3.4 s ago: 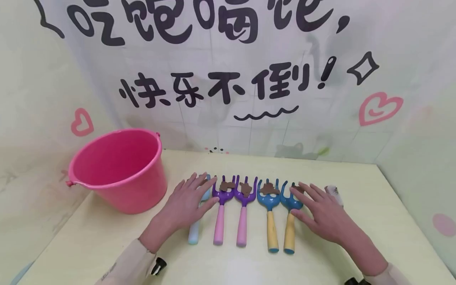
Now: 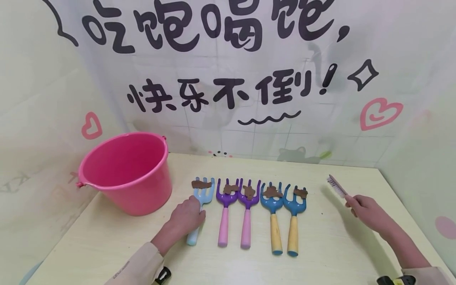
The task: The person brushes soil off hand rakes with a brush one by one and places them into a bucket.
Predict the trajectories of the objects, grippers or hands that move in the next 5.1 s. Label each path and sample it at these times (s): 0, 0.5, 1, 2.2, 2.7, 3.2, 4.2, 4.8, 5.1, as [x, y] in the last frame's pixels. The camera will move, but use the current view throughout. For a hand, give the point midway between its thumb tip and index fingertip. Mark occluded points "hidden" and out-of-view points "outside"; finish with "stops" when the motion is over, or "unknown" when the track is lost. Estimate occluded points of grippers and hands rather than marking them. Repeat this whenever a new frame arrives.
light blue hand rake: [199, 208] [194, 202] [200, 197] [225, 200] [227, 198] [227, 202] [226, 200] [223, 195] [223, 195]
mauve brush with white bristles: [343, 192] [345, 190] [330, 178] [244, 181] [237, 180] [237, 177] [237, 174] [234, 169] [234, 171]
left hand: [193, 209] [189, 205] [199, 199] [224, 201] [227, 199] [227, 202] [224, 201] [223, 197] [223, 197]
right hand: [340, 201] [340, 203] [322, 192] [247, 189] [238, 186] [237, 183] [237, 181] [236, 175] [234, 178]

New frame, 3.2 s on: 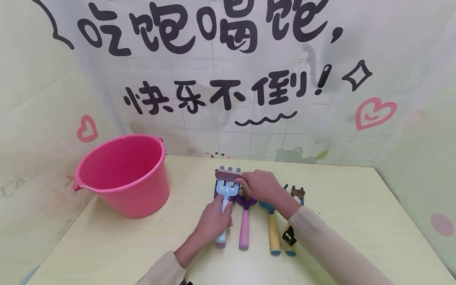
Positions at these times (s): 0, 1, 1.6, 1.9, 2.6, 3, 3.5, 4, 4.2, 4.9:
light blue hand rake: [225, 203] [224, 201] [221, 196] [221, 196] [220, 193] [221, 191] [223, 193] [220, 195] [214, 194] [201, 192]
mauve brush with white bristles: [234, 177] [234, 175] [232, 169] [231, 172] [231, 166] [231, 164] [235, 162] [244, 158] [252, 157] [271, 160]
left hand: [225, 203] [222, 202] [220, 198] [220, 198] [219, 195] [220, 193] [222, 193] [218, 196] [213, 198] [200, 196]
right hand: [234, 184] [235, 181] [233, 176] [232, 179] [232, 172] [232, 169] [236, 169] [245, 166] [252, 167] [270, 171]

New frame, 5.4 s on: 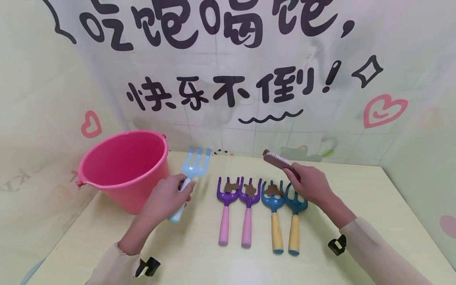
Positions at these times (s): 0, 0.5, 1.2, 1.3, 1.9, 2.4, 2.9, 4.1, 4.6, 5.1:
light blue hand rake: [187, 181] [177, 174] [152, 166] [146, 166] [128, 164] [125, 165] [126, 163] hidden [119, 168] [123, 181]
mauve brush with white bristles: [282, 164] [289, 164] [297, 168] [296, 167] [299, 172] [298, 173] [299, 174] [298, 177] stops
left hand: [187, 188] [179, 182] [155, 173] [150, 173] [133, 172] [129, 174] [128, 173] unknown
right hand: [281, 175] [289, 176] [297, 180] [297, 180] [299, 184] [298, 185] [300, 186] [298, 188] stops

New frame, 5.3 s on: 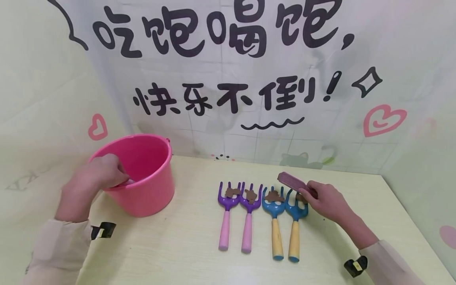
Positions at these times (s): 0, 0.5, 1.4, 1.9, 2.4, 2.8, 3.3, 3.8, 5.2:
light blue hand rake: [129, 181] [120, 183] stops
purple hand rake with pink handle: [227, 215] [227, 215] [227, 215] [227, 215] [227, 215] [227, 215] [227, 214] [223, 212] [219, 199]
mauve brush with white bristles: [296, 184] [295, 185] [292, 184] [290, 183] [287, 183] [287, 183] [287, 184] [287, 184] [274, 176]
left hand: [119, 184] [124, 159] [175, 167] [197, 183] [213, 203] [220, 212] [223, 213] [218, 211] [216, 198]
right hand: [296, 194] [294, 195] [292, 194] [289, 193] [288, 193] [287, 193] [287, 193] [286, 194] [272, 187]

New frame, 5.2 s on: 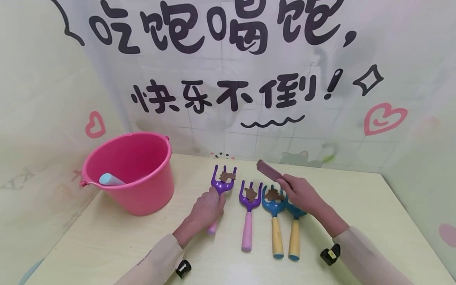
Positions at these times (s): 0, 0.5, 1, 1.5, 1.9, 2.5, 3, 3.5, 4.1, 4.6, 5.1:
mauve brush with white bristles: [274, 174] [244, 177] [238, 183] [237, 183] [237, 181] [238, 176] [236, 171] [238, 166] [239, 164] [241, 156] [254, 153]
right hand: [272, 186] [244, 186] [239, 190] [237, 191] [238, 190] [238, 184] [238, 177] [240, 173] [241, 170] [242, 164] [254, 163]

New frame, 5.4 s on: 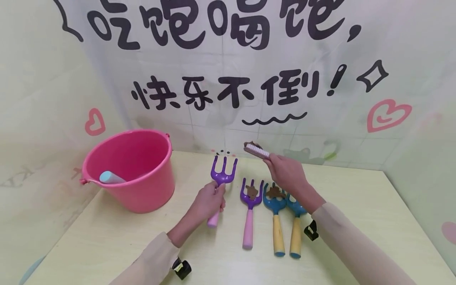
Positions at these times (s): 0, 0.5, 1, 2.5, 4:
purple hand rake with pink handle: [219, 189] [209, 186] [196, 175] [157, 157] [131, 157]
mauve brush with white bristles: [261, 154] [270, 161] [273, 165] [280, 165] [285, 168]
left hand: [219, 189] [209, 185] [196, 176] [161, 158] [134, 162]
right hand: [261, 164] [270, 173] [272, 176] [279, 177] [283, 178]

